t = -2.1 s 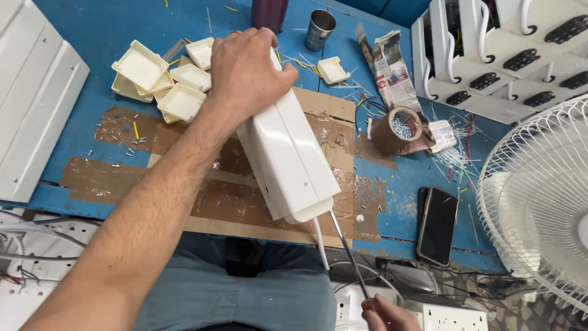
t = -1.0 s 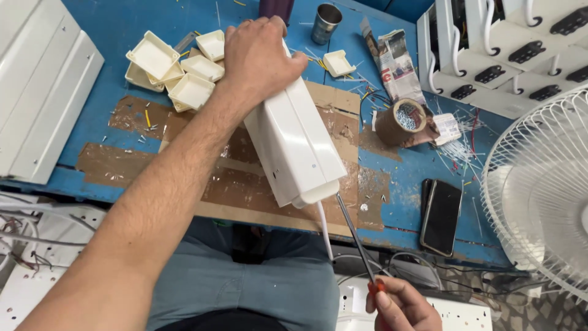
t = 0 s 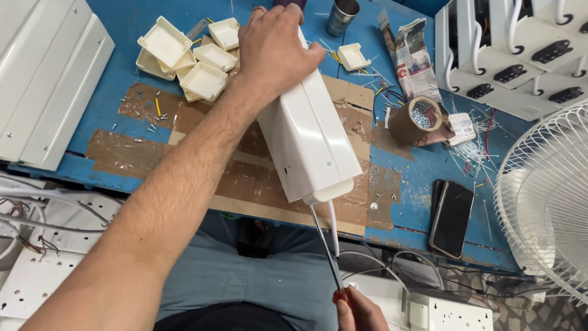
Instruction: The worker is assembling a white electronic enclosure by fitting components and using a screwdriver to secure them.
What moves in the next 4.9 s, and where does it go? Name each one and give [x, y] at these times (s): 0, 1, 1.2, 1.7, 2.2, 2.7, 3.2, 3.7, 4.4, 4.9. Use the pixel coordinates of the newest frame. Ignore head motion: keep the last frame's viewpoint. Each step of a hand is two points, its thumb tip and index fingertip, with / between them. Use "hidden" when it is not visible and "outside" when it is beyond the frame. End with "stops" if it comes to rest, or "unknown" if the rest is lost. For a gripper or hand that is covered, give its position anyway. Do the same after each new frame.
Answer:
white electronic enclosure: [307, 126] [306, 127] [307, 128] [305, 128] [307, 127] [307, 132] [314, 129] [324, 127] [317, 125] [317, 125]
red-handled screwdriver: [337, 278] [341, 278] [338, 281] [334, 281] [338, 278] [338, 282] [341, 284] [357, 277] [359, 278] [341, 275]
left hand: [314, 46]/[297, 24] [311, 49]/[296, 24] [311, 48]/[298, 24] [312, 48]/[298, 25] [313, 48]/[299, 22] [315, 53]/[299, 30] [327, 52]/[316, 30] [374, 84]/[369, 62] [372, 171]/[358, 166] [343, 236]/[331, 229]
right hand: [346, 303]/[357, 290] [343, 302]/[353, 290] [352, 299]/[353, 290] [348, 301]/[355, 293] [351, 297]/[363, 291] [342, 309]/[348, 300] [341, 310]/[346, 303] [368, 296]/[361, 286] [357, 289]/[356, 279] [357, 296]/[334, 288]

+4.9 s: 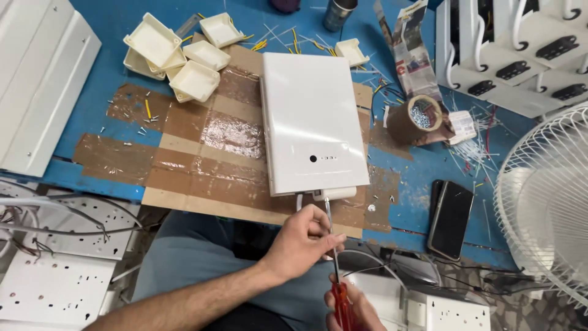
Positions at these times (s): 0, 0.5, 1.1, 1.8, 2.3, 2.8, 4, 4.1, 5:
red-handled screwdriver: [337, 273] [340, 270] [333, 272] [335, 267] [338, 187] [338, 268] [340, 265] [337, 265] [346, 263]
left hand: [340, 237]/[327, 229] [334, 225]/[320, 199] [326, 217]/[319, 198] [329, 214]/[321, 190] [338, 211]/[324, 185] [334, 217]/[322, 193] [338, 213]/[324, 187] stops

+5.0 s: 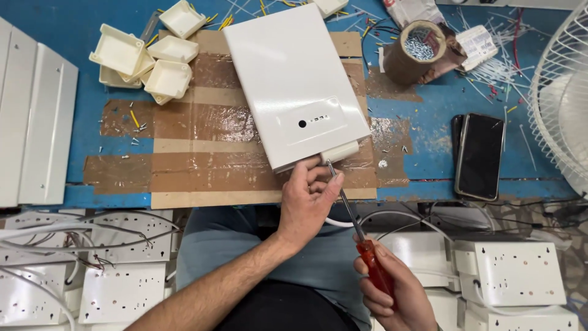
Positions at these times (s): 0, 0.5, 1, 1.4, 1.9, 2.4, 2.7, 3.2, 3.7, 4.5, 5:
red-handled screwdriver: [359, 233] [350, 230] [354, 234] [350, 231] [351, 232] [351, 233] [354, 231] [354, 232] [351, 231] stops
left hand: [338, 179]/[325, 162] [332, 177]/[320, 160] [329, 175]/[320, 159] [327, 173]/[319, 158] [329, 174]/[318, 158] [328, 176]/[319, 159] [327, 177]/[318, 160] [328, 175]/[320, 159] [329, 178]/[318, 159] [329, 177]/[318, 159] [324, 177]/[315, 159]
right hand: [375, 253]/[362, 237] [381, 264]/[367, 242] [359, 264]/[358, 247] [363, 270]/[365, 248] [367, 265]/[368, 245] [370, 263]/[365, 247] [360, 262]/[363, 249] [369, 263]/[358, 250] [376, 257]/[353, 245] [349, 261]/[367, 237] [348, 261]/[365, 242]

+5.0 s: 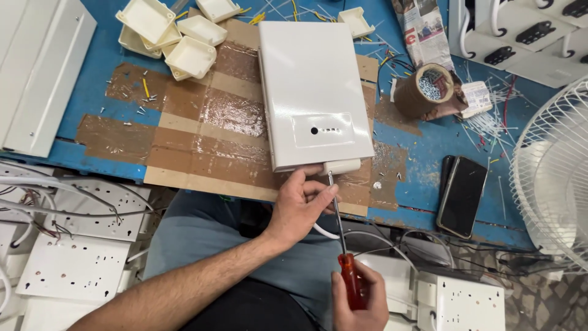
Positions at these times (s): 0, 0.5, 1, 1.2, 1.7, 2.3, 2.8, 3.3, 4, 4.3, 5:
red-handled screwdriver: [344, 246] [348, 246] [341, 247] [338, 249] [341, 249] [343, 255] [349, 248] [340, 251] [345, 254] [345, 262] [338, 253]
small silver screw: hidden hidden hidden hidden hidden hidden hidden hidden [340, 182] [326, 184] [302, 191]
left hand: [332, 190]/[323, 170] [331, 189]/[325, 171] [330, 189]/[324, 172] [331, 190]/[326, 174] [329, 188]/[326, 173] [329, 188]/[325, 172] [332, 192]/[325, 174] [334, 194]/[324, 177] [334, 196]/[324, 178] [330, 196]/[320, 177] [259, 179]/[273, 184]
right hand: [342, 274]/[359, 258] [349, 275]/[362, 265] [339, 273]/[358, 259] [369, 271]/[340, 262] [353, 267]/[343, 254] [339, 283]/[352, 264] [368, 262]/[338, 258] [360, 278]/[346, 262] [350, 290]/[355, 270] [354, 299]/[360, 280] [342, 285]/[345, 266]

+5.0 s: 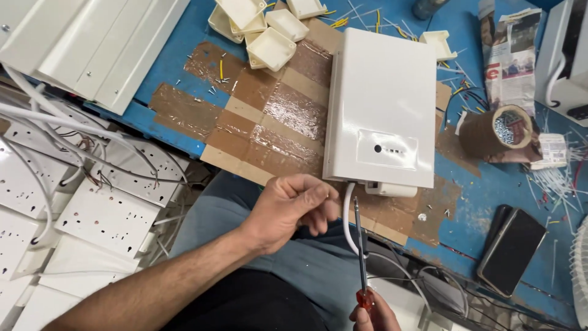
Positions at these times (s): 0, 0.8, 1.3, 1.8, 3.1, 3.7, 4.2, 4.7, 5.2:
red-handled screwdriver: [363, 276] [367, 273] [374, 280] [426, 299] [369, 289] [365, 281] [356, 287] [377, 284] [385, 289]
small silver screw: [359, 210] [325, 214] [288, 162] [264, 129] hidden hidden hidden [258, 118] [258, 118]
small silver screw: hidden hidden hidden hidden [368, 197] [355, 197] [353, 200] [382, 199] [389, 203]
left hand: [321, 188]/[332, 195] [312, 200]/[320, 215] [297, 166]/[300, 178] [261, 132]/[289, 142] [357, 191]/[373, 205] [351, 190]/[361, 198] [346, 195]/[353, 198] [362, 213]/[367, 200] [372, 218]/[374, 193]
right hand: [361, 311]/[367, 291] [363, 307]/[370, 288] [370, 313]/[381, 295] [415, 328]/[420, 310] outside/[371, 305] [362, 318]/[364, 297] [371, 314]/[355, 304] [384, 317]/[370, 304] [391, 321]/[378, 305]

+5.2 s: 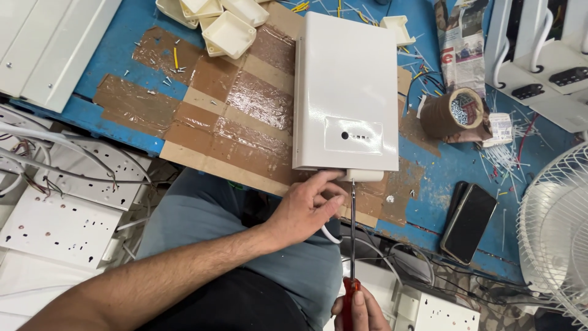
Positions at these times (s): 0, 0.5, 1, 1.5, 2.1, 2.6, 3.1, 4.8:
left hand: [338, 201]/[339, 176] [338, 202]/[341, 178] [337, 201]/[340, 178] [337, 201]/[340, 178] [340, 205]/[342, 197] [353, 214]/[358, 223] [352, 213]/[356, 222] [351, 206]/[355, 218]
right hand: [360, 295]/[347, 282] [361, 295]/[352, 284] [363, 296]/[351, 284] [362, 289]/[350, 277] [365, 280]/[341, 284] [346, 303]/[362, 288] [360, 298]/[341, 290] [362, 312]/[338, 330]

